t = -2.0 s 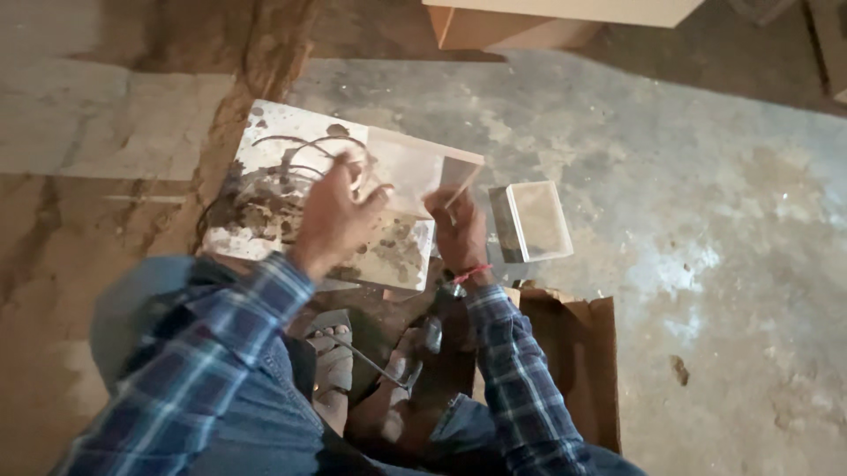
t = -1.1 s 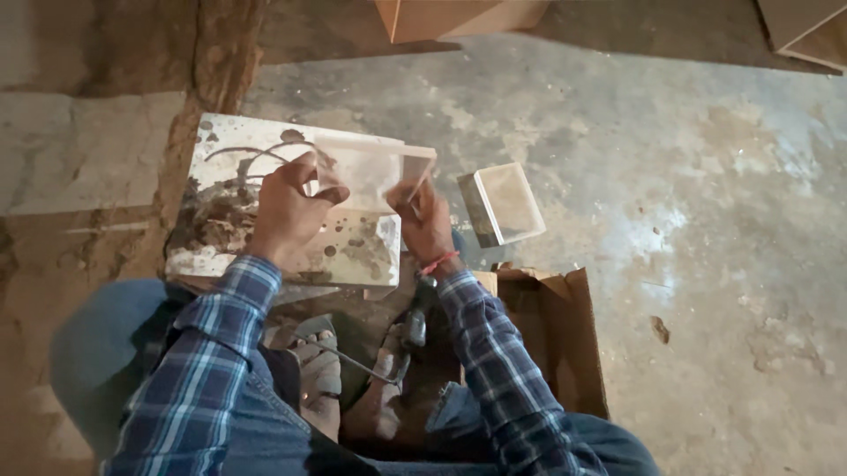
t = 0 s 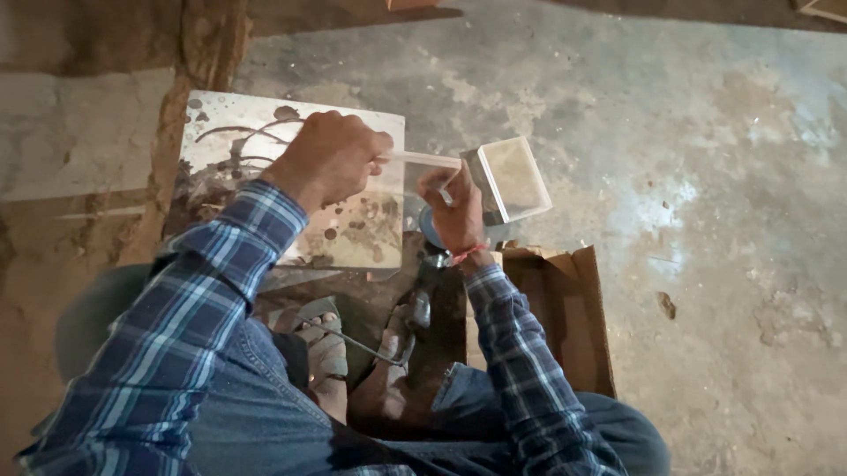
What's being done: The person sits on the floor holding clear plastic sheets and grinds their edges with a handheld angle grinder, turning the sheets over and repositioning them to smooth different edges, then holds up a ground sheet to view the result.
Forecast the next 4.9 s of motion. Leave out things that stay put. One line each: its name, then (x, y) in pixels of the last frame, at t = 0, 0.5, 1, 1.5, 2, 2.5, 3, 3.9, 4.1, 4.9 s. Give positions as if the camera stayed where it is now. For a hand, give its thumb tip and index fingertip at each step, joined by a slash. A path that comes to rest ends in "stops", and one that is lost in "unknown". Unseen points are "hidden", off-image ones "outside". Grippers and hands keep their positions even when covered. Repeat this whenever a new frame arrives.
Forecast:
bunch of clear plastic sheets: (384, 175) (380, 175) (379, 171) (382, 172) (363, 177) (363, 173) (356, 176) (373, 175) stops
corded angle grinder: (425, 278) (425, 278) (425, 278) (425, 278) (425, 278) (425, 278) (434, 286) (448, 262) (489, 287) (486, 363)
left hand: (381, 165)/(373, 160) (382, 168)/(369, 162) (364, 172)/(376, 133) (399, 180)/(389, 161) (394, 197)/(380, 180) (403, 192)/(384, 174) (397, 197)/(370, 183) (409, 186)/(388, 173) (393, 185)/(376, 179) (404, 180)/(383, 167)
right hand: (423, 191)/(431, 177) (425, 188)/(430, 177) (428, 186)/(431, 173) (429, 190)/(439, 166) (455, 214)/(478, 184) (413, 330)/(422, 331) (422, 291)/(454, 282) (428, 270)/(435, 272) (486, 288)/(482, 270) (511, 349)/(490, 343)

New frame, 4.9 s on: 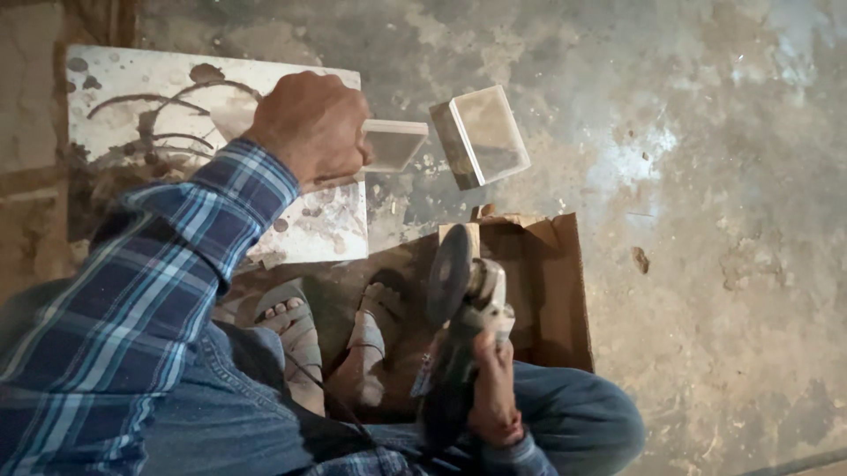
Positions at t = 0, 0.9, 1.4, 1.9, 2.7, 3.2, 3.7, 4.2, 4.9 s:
corded angle grinder: (463, 344) (462, 237) (469, 235) (467, 232) (457, 234) (454, 235) (450, 236) (446, 239) (453, 232)
right hand: (489, 328)/(467, 320) (479, 216)/(447, 236) (485, 215)/(449, 227) (480, 213)/(449, 227) (461, 215)/(438, 229) (456, 214)/(436, 228) (451, 215)/(433, 230) (447, 215)/(429, 231) (453, 212)/(435, 225)

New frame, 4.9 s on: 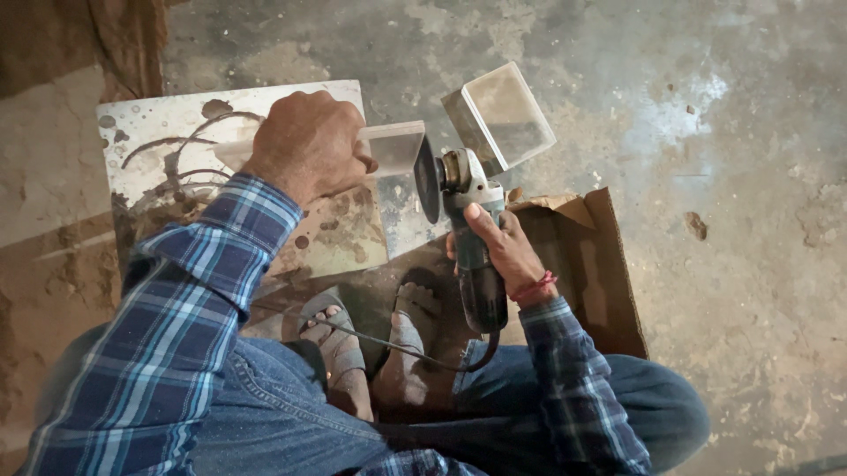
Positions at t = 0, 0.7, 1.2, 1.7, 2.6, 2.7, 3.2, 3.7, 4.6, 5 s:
right hand: (471, 207)/(456, 222) (483, 203)/(464, 217) (495, 206)/(472, 219) (488, 205)/(470, 212) (471, 211)/(457, 222) (470, 211)/(456, 220) (463, 214)/(455, 229) (467, 208)/(455, 227) (485, 203)/(469, 204) (478, 206)/(460, 215)

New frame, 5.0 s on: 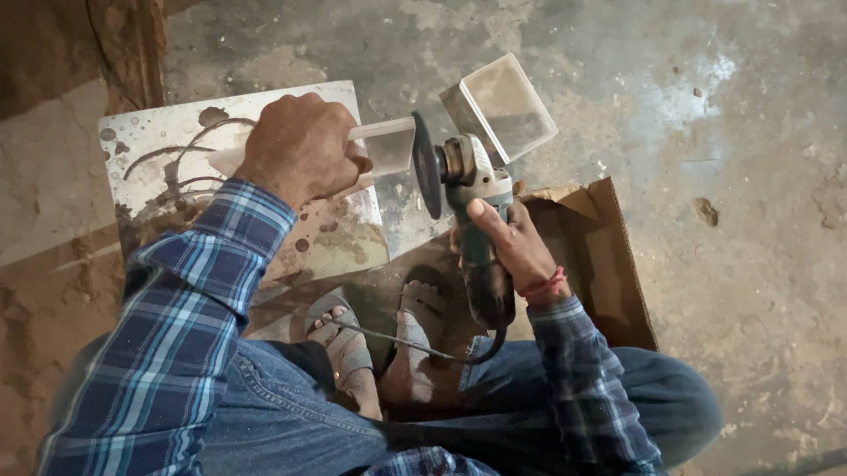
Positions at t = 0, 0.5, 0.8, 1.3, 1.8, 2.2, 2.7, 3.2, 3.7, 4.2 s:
bunch of clear plastic sheets: (318, 159) (316, 157) (315, 158) (318, 185) (317, 196) (308, 175) (313, 155) stops
corded angle grinder: (479, 221) (472, 229) (463, 239) (499, 225) (490, 229) (483, 233) (486, 234) (487, 222) (489, 216) (482, 221)
left hand: (364, 162)/(332, 147) (365, 162)/(334, 149) (364, 162)/(336, 154) (375, 190)/(343, 179) (357, 205)/(349, 186) (364, 173)/(338, 166) (367, 167)/(336, 149) (368, 159)/(331, 147) (366, 149)/(331, 146) (368, 162)/(333, 148)
right hand: (474, 204)/(458, 213) (463, 209)/(453, 228) (450, 210)/(454, 233) (488, 206)/(477, 225) (478, 212)/(468, 229) (473, 214)/(463, 228) (497, 200)/(466, 228) (488, 193)/(464, 223) (494, 192)/(468, 201) (483, 196)/(460, 219)

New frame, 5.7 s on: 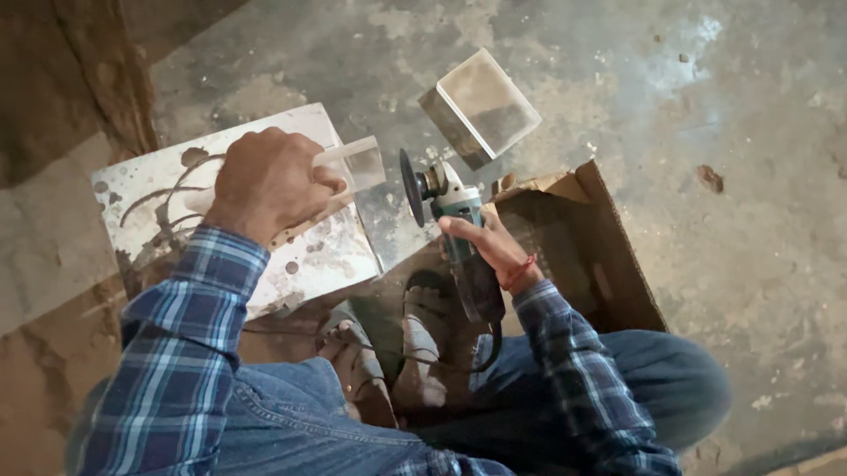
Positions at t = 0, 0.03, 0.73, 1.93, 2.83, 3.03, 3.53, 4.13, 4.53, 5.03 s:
bunch of clear plastic sheets: (288, 192) (288, 190) (289, 187) (290, 187) (300, 210) (303, 208) (284, 171) (269, 120) (252, 114) (174, 59)
corded angle grinder: (462, 234) (462, 234) (467, 234) (452, 248) (475, 237) (473, 237) (435, 252) (424, 247) stops
left hand: (341, 183)/(318, 171) (341, 183)/(318, 170) (339, 183)/(315, 168) (338, 179)/(312, 172) (344, 214)/(320, 207) (349, 204)/(324, 198) (318, 160)/(300, 159) (266, 124)/(276, 130) (223, 108)/(253, 112) (166, 100)/(190, 95)
right hand: (445, 221)/(447, 226) (444, 223)/(447, 224) (445, 233)/(447, 235) (431, 243)/(436, 244) (456, 227)/(455, 233) (455, 229)/(453, 231) (430, 232)/(424, 245) (427, 212)/(410, 232) (423, 223)/(409, 236) (408, 242)/(404, 251)

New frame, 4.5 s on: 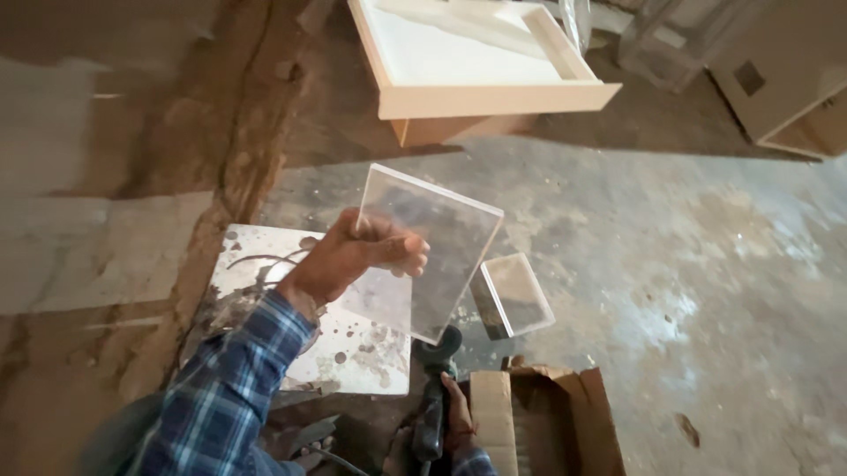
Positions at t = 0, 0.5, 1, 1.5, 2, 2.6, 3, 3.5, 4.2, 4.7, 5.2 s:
bunch of clear plastic sheets: (421, 254) (441, 226) (491, 275) (496, 273) (485, 259) (465, 294) (425, 321) (413, 324) (394, 298) (397, 287) (398, 288)
corded angle grinder: (434, 397) (433, 396) (455, 424) stops
left hand: (412, 246)/(417, 252) (431, 243)/(430, 242) (470, 262)/(468, 248) (469, 256)/(473, 246) (477, 281)/(477, 279) (462, 261)/(397, 186) (412, 377)/(431, 333) (409, 367)/(420, 344) (406, 299)/(399, 289) (398, 279)/(404, 282) (400, 283)/(400, 279)
right hand: (443, 373)/(424, 380) (423, 386)/(413, 393) (534, 334)/(560, 304) (504, 333)/(535, 300) (493, 309)/(514, 256) (478, 328)/(478, 303) (449, 329)/(437, 323) (442, 332)/(429, 327) (436, 331)/(458, 296) (417, 309)/(419, 296) (416, 306)/(419, 297)

